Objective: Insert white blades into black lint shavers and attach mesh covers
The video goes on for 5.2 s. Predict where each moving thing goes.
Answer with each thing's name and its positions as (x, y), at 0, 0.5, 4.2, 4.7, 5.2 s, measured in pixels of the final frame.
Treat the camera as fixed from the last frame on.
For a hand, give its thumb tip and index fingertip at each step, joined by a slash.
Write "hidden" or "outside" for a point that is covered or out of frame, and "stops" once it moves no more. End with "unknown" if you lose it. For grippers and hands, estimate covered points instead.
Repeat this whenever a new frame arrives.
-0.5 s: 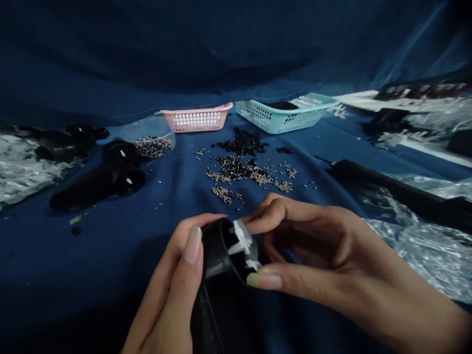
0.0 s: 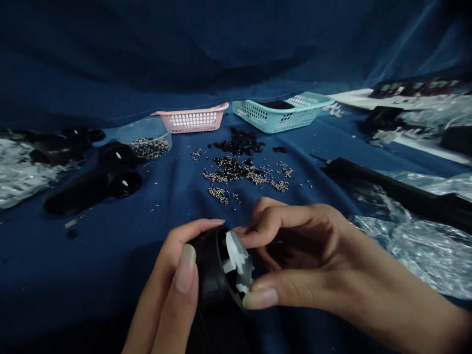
black lint shaver body: hidden (201, 296) (248, 290) stops
white blade rotor: (238, 262) (215, 235) (229, 224) stops
right hand: (243, 308)/(252, 256) (242, 263)/(228, 221) (269, 248)/(251, 200) (255, 257)/(240, 194) (260, 268)/(241, 200)

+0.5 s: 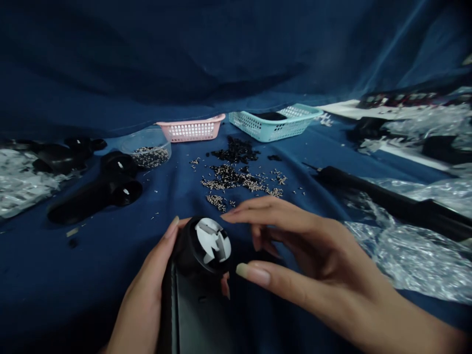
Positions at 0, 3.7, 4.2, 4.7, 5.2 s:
black lint shaver body: (199, 300) (244, 295) (244, 295) (244, 295) (239, 282)
white blade rotor: (212, 241) (226, 230) (226, 230) (226, 230) hidden
left hand: (179, 216)/(197, 213) outside outside unknown
right hand: (237, 267)/(224, 228) (262, 253)/(245, 207) (249, 261)/(235, 203) (255, 272)/(236, 208) (253, 267)/(237, 200)

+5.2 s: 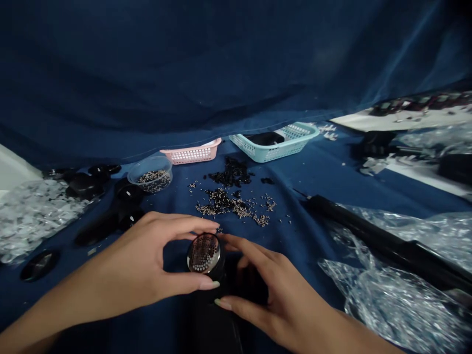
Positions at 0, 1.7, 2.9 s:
black lint shaver body: (214, 310) (220, 301) (189, 262)
metal mesh cover with black rim: (204, 255) hidden (166, 230)
left hand: (204, 285)/(213, 225) (213, 320)/(217, 256) (189, 259)/(174, 223)

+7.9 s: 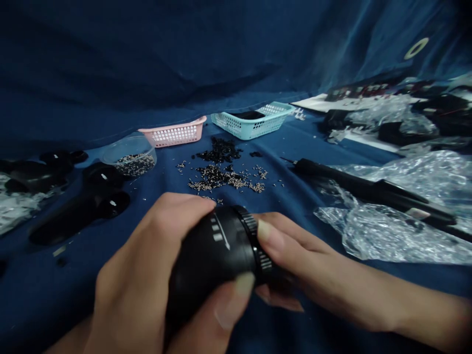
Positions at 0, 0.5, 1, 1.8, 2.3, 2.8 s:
black lint shaver body: (198, 280) (196, 284) (192, 286) (184, 321) (178, 300) (184, 286)
metal mesh cover with black rim: (254, 244) (244, 240) (270, 272) (245, 239) (237, 228) (225, 225)
left hand: (245, 258)/(224, 215) (216, 201)/(219, 202) (219, 265)/(199, 216) (198, 212)/(215, 238) (199, 197)/(219, 236) (191, 197)/(218, 229)

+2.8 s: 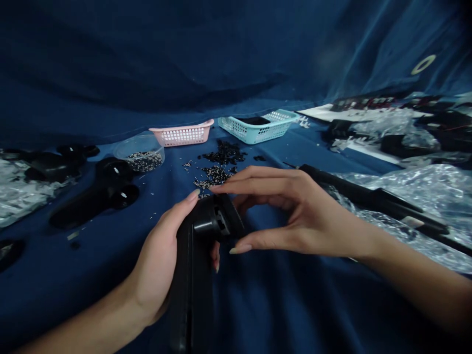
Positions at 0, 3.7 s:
left hand: (200, 191)/(223, 221) (203, 200)/(218, 234)
right hand: (233, 256)/(207, 193) (215, 269)/(196, 187)

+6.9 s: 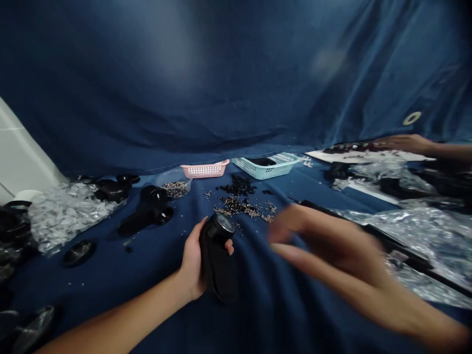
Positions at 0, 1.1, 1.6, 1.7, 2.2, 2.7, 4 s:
black lint shaver body: (217, 261) (222, 232) (227, 217) (228, 218) (243, 219) (255, 219) (243, 217)
metal mesh cover with black rim: (224, 224) (244, 208) (255, 208) hidden hidden hidden (226, 198)
left hand: (208, 218)/(229, 230) (224, 215)/(234, 218) (245, 226)/(223, 206) (248, 233)/(221, 208) (246, 232)/(232, 218) (245, 228)/(250, 225) (259, 242)/(247, 236)
right hand: (261, 251)/(252, 223) (240, 225)/(235, 196) (237, 223)/(232, 196) (237, 226)/(232, 195) (241, 227)/(238, 199) (263, 200)/(246, 187) (244, 211)/(237, 191)

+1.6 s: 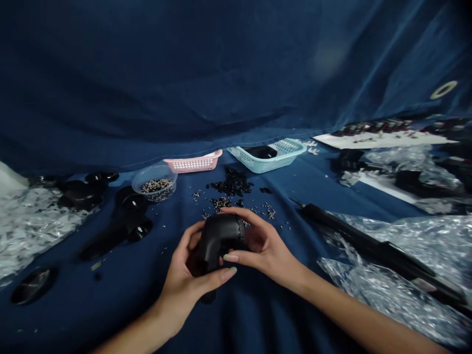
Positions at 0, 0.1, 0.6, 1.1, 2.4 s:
black lint shaver body: (212, 246) (214, 246) (232, 251) (248, 253) (233, 247)
metal mesh cover with black rim: (249, 234) hidden hidden hidden (211, 218)
left hand: (234, 264)/(209, 224) (238, 270)/(207, 227) (235, 275)/(219, 247) (233, 274)/(242, 253) (251, 297)/(238, 260)
right hand: (223, 259)/(220, 212) (223, 266)/(221, 211) (228, 272)/(227, 216) (260, 228)/(238, 200) (233, 246)/(226, 210)

